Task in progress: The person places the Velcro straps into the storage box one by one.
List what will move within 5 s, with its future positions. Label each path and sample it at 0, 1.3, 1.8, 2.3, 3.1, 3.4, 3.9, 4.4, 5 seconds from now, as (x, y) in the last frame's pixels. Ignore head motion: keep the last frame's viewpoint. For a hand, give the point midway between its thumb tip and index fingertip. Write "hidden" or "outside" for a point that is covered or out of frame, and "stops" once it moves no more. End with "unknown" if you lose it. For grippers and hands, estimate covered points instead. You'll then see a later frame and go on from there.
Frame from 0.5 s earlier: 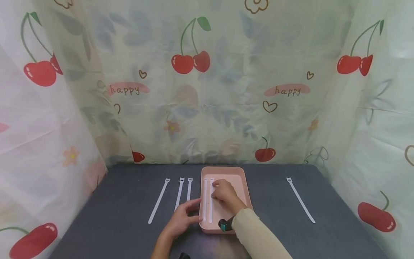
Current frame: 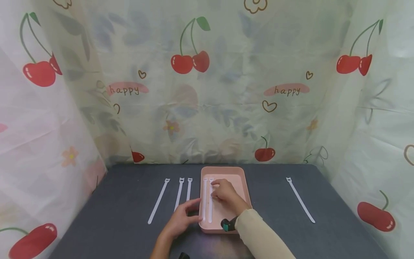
right hand: (212, 188) (218, 186) (226, 186) (238, 188) (250, 189) (255, 189) (264, 189) (272, 189) (281, 191)

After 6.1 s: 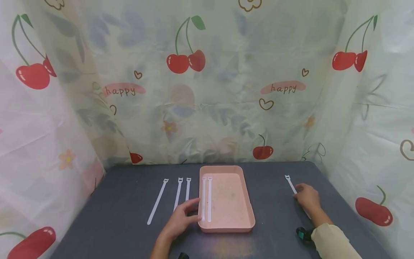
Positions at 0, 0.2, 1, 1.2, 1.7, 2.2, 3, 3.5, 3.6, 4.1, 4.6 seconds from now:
white Velcro strap: (296, 193) (295, 194) (291, 194) (291, 194) (293, 200) (289, 201) (284, 202) (277, 202) (276, 202) (265, 201) (257, 198)
right hand: (293, 189) (293, 189) (292, 190) (292, 189) (288, 189) (285, 190) (281, 190) (274, 189) (272, 189) (263, 184) (254, 182)

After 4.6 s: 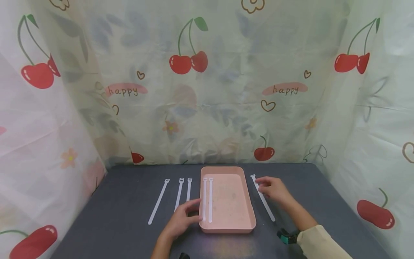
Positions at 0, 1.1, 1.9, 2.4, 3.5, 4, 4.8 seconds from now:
white Velcro strap: (263, 199) (248, 198) (243, 196) (244, 196) (232, 195) (229, 198) (225, 200)
right hand: (256, 183) (241, 181) (235, 180) (235, 179) (225, 178) (224, 183) (222, 187)

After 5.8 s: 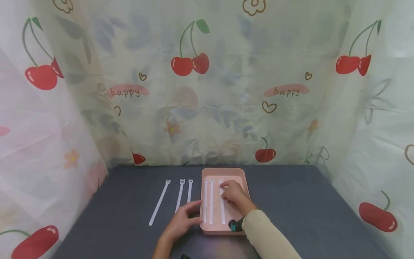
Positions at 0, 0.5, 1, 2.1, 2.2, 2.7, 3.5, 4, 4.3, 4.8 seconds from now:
right hand: (221, 189) (219, 190) (219, 189) (236, 185) (238, 186) (244, 187) (246, 195) stops

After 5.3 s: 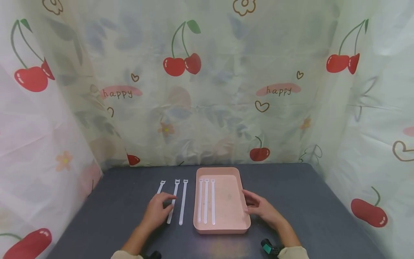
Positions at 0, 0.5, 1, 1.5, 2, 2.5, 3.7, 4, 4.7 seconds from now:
white Velcro strap: (160, 189) (160, 189) (155, 203) (154, 203) (156, 203) (158, 202) (183, 192) (190, 194) (205, 194)
left hand: (176, 199) (165, 196) (162, 195) (161, 195) (160, 196) (162, 194) (183, 183) (190, 184) (204, 186)

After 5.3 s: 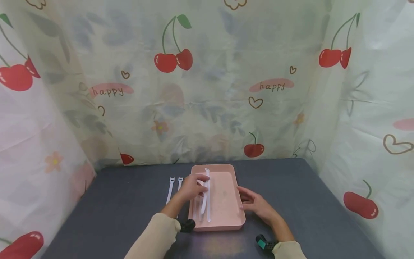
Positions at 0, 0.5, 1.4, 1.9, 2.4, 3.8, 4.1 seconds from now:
white Velcro strap: (206, 193) (213, 196) (217, 199) (217, 199) (218, 199) (231, 200) (234, 199)
left hand: (208, 182) (216, 185) (219, 190) (217, 191) (217, 190) (230, 189) (232, 189)

